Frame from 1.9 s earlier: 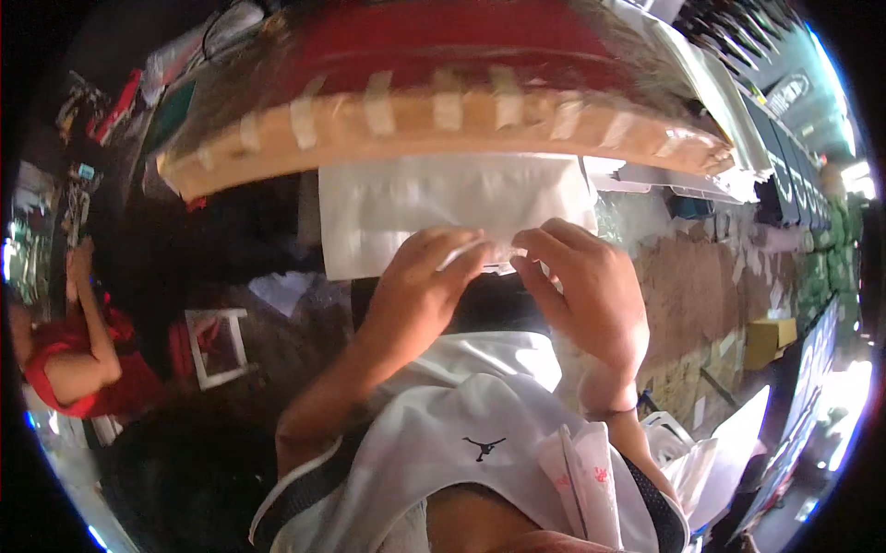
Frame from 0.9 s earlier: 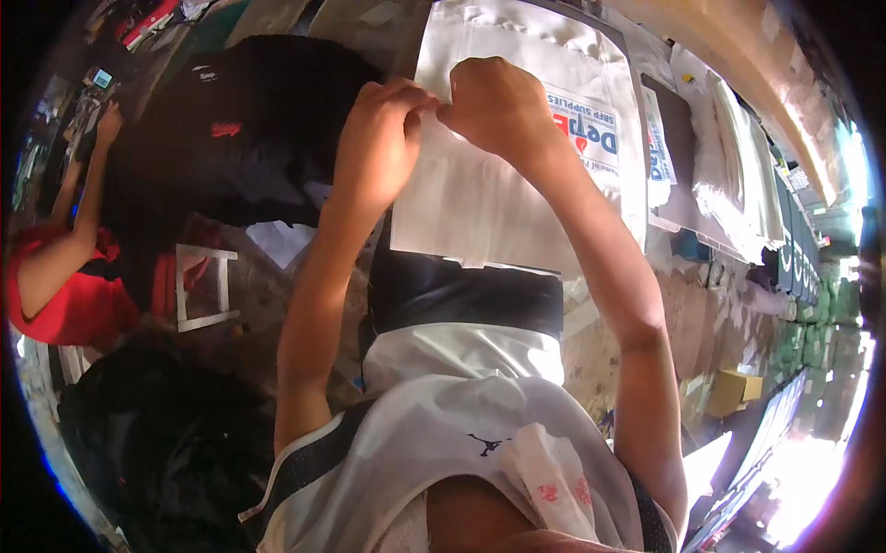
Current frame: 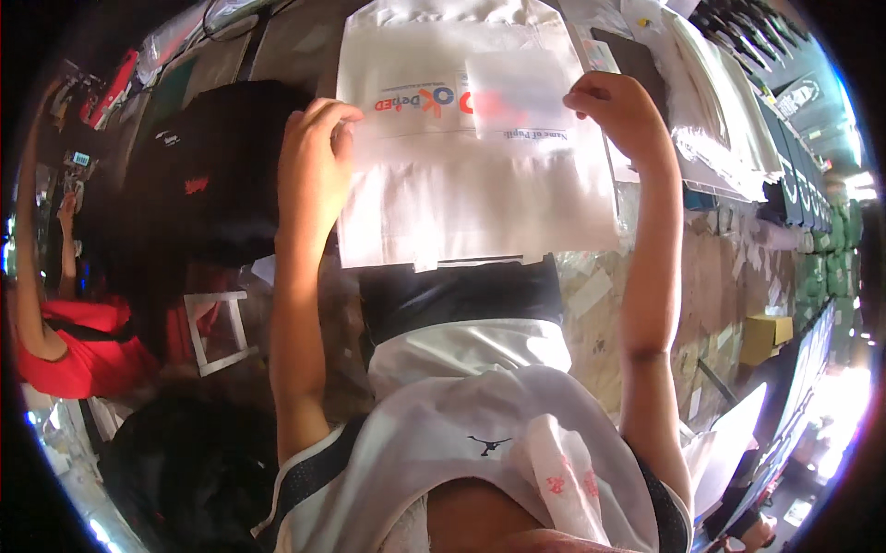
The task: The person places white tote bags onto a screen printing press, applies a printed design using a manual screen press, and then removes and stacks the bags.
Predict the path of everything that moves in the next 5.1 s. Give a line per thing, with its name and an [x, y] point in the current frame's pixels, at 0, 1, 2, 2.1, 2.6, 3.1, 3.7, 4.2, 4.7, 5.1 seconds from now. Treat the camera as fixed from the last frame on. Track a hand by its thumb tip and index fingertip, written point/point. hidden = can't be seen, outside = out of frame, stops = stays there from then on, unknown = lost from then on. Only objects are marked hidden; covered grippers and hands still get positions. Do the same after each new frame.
white tote bag: [471, 131] [471, 136] [484, 125] [481, 124] [478, 162] [459, 160] [601, 204] [720, 489] [646, 502] [651, 498]
translucent transfer film: [519, 94] [623, 144] [593, 252] [605, 248] hidden hidden hidden [586, 195] stops
left hand: [346, 127]/[354, 117] [351, 127]/[352, 117] [582, 262]/[602, 197] [575, 261]/[599, 209] [490, 322]/[514, 306] [385, 298]/[385, 285] [427, 278]/[419, 263] [748, 404]/[736, 412] [631, 438]/[657, 410] [646, 446]/[659, 416]
right hand: [568, 100]/[571, 104] [678, 191]/[674, 193] [615, 259]/[617, 263] [611, 254]/[614, 257] [657, 160]/[661, 162] [554, 31]/[564, 22] [782, 213]/[779, 180] [734, 552]/[736, 547] [625, 546]/[619, 547] [645, 546]/[641, 550]

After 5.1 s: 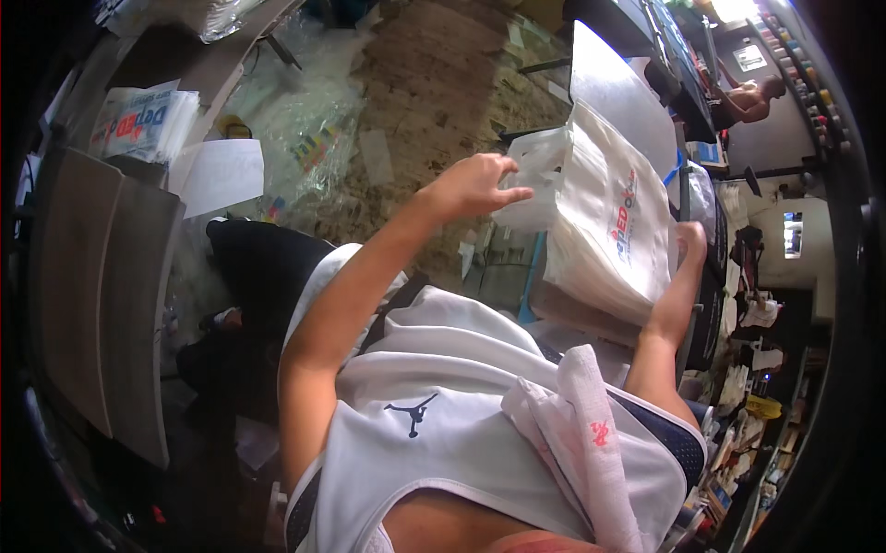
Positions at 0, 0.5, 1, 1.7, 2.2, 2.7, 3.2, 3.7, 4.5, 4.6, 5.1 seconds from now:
white tote bag: [612, 214] [605, 212] [617, 205] [617, 212] [598, 221] [599, 175] stops
left hand: [533, 200]/[515, 161] [580, 223]/[556, 179] [587, 318]/[612, 273] [566, 282]/[593, 264] [570, 283]/[588, 259] [415, 226]/[416, 203] [331, 251]/[336, 243] [336, 243]/[336, 237] [305, 254]/[311, 250] [306, 253]/[312, 249] [281, 273]/[290, 265]
right hand: [677, 226]/[680, 231] [672, 196]/[672, 222] [627, 134]/[630, 148] [602, 119]/[605, 134] [577, 119]/[583, 121] [456, 28]/[462, 22] outside outside outside outside outside

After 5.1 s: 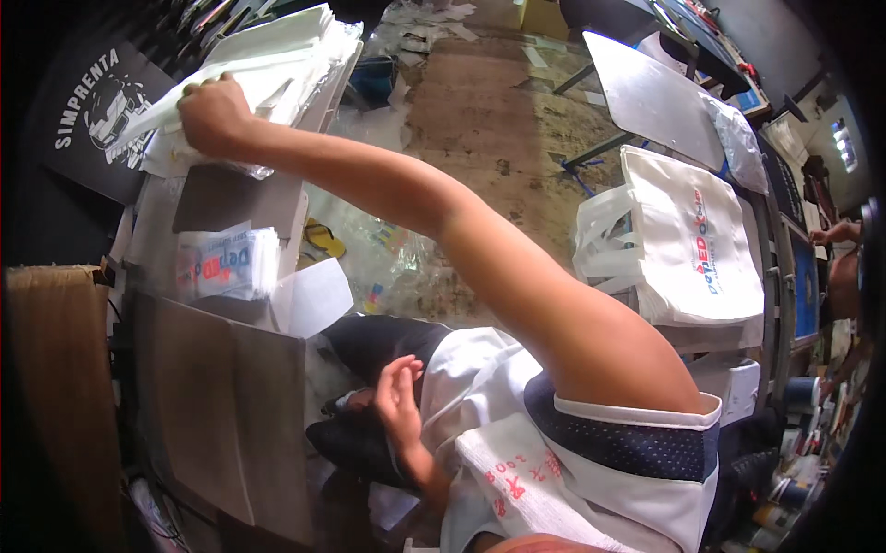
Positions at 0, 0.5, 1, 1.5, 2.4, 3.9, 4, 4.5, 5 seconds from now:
white tote bag: [242, 76] [228, 405] [242, 440] [226, 460] [239, 441] [228, 408] [228, 416] [231, 407] [226, 404]
translucent transfer film: hidden hidden [203, 295] [203, 295] [203, 295] [203, 295] [215, 269] [219, 259] outside
left hand: [402, 371]/[408, 361] [239, 476]/[226, 449] [219, 497]/[218, 501] [191, 534]/[179, 504] [317, 509]/[338, 489] [308, 507]/[338, 488] [307, 507]/[339, 487] [305, 504]/[338, 483] [358, 517]/[282, 523]
right hand: [193, 133]/[191, 126] [346, 473]/[340, 469] [292, 345]/[283, 340] [287, 365]/[276, 351] [293, 336]/[286, 328] [254, 254]/[263, 246] [246, 220]/[258, 200] [243, 216]/[250, 204] [331, 474]/[309, 490]

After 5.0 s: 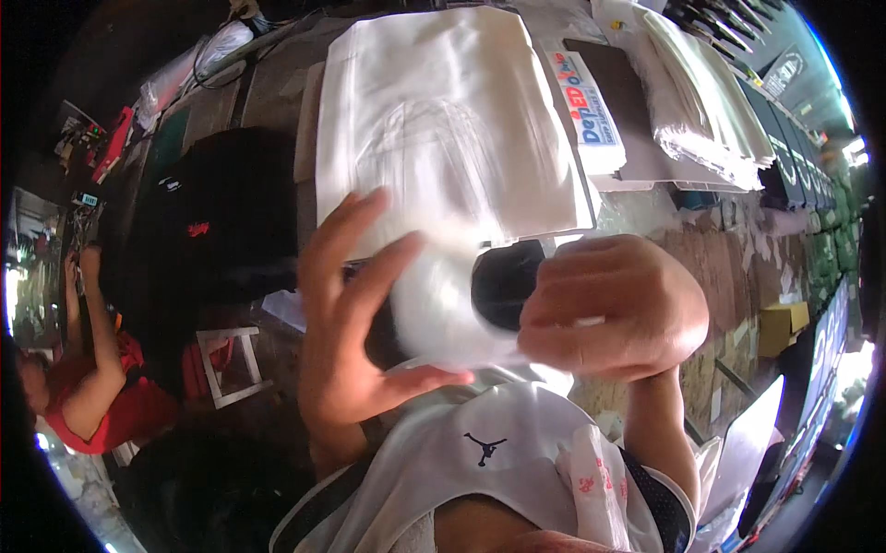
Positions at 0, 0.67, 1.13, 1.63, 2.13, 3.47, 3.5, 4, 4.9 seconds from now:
translucent transfer film: [450, 304] [446, 106] [447, 102] [440, 98] [423, 94] hidden hidden hidden hidden
red heat press lid with handle: outside outside outside outside outside [375, 160] [368, 155] [386, 143] [375, 127]
left hand: [460, 348]/[409, 248] [442, 152]/[435, 106] [450, 162]/[447, 111] [451, 163]/[442, 110] [447, 176]/[435, 117] [518, 124]/[458, 61] [522, 127]/[454, 59] [522, 171]/[459, 108] [487, 234]/[449, 134]
right hand: [560, 318]/[539, 298] [508, 70]/[515, 65] [569, 71]/[575, 64] unknown

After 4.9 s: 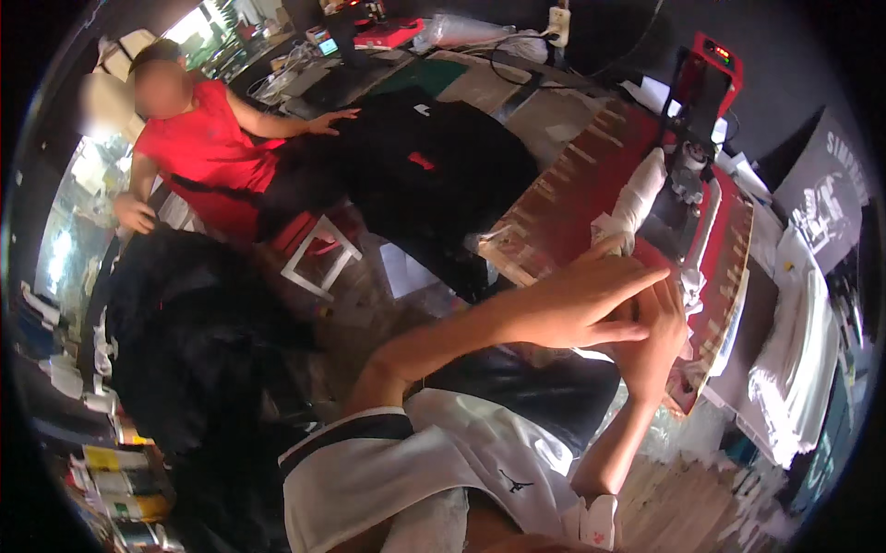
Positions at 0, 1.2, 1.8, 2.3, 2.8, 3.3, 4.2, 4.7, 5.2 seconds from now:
red heat press lid with handle: [630, 235] [635, 251] [637, 234] [634, 232] [634, 236] [649, 235] [641, 229] stops
left hand: [634, 346]/[662, 278] [448, 370]/[455, 350] [694, 300]/[675, 294] [697, 303]/[679, 295] [695, 308]/[682, 291] [686, 298]/[680, 291] [689, 302]/[677, 292] stops
right hand: [625, 295]/[637, 282] [626, 283]/[637, 287] [636, 307]/[660, 279] [647, 303]/[660, 284] [646, 310]/[661, 286] [621, 309]/[642, 293] [629, 309]/[649, 286] [636, 309]/[652, 291] [638, 310]/[654, 291]

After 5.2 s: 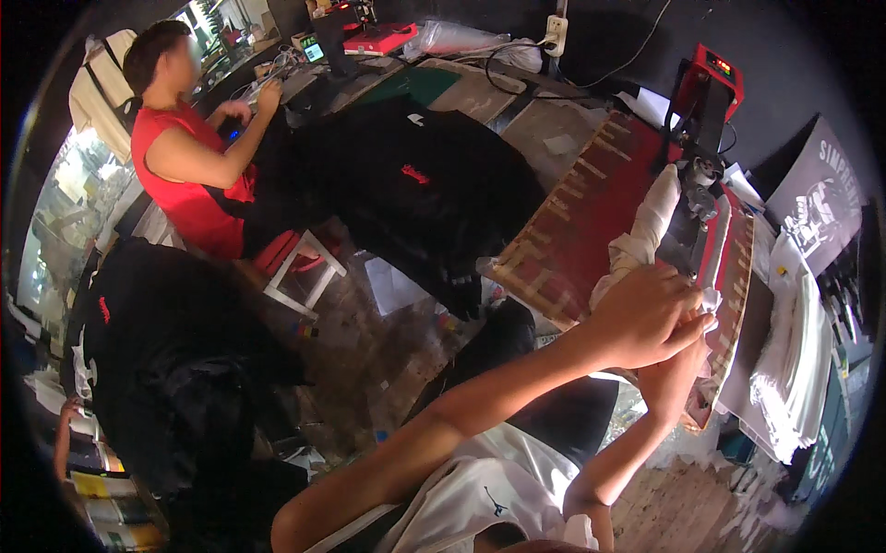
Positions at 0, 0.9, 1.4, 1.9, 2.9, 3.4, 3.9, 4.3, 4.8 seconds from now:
red heat press lid with handle: [640, 242] [637, 244] [652, 254] [658, 248] [633, 249] [637, 248] [674, 244] stops
left hand: [705, 321]/[684, 313] [701, 321]/[692, 307] [684, 312]/[687, 294] [689, 308]/[682, 303] [717, 287]/[693, 286] [618, 503]/[609, 490] [599, 368]/[606, 356] [598, 369]/[622, 324] [584, 348]/[600, 325]
right hand: [646, 327]/[661, 307] [632, 339]/[652, 312] [618, 344]/[646, 306] [636, 343]/[646, 301] [631, 339]/[639, 305] [803, 309]/[823, 240] [598, 502]/[603, 501] [658, 381]/[672, 359] [656, 376]/[661, 365]

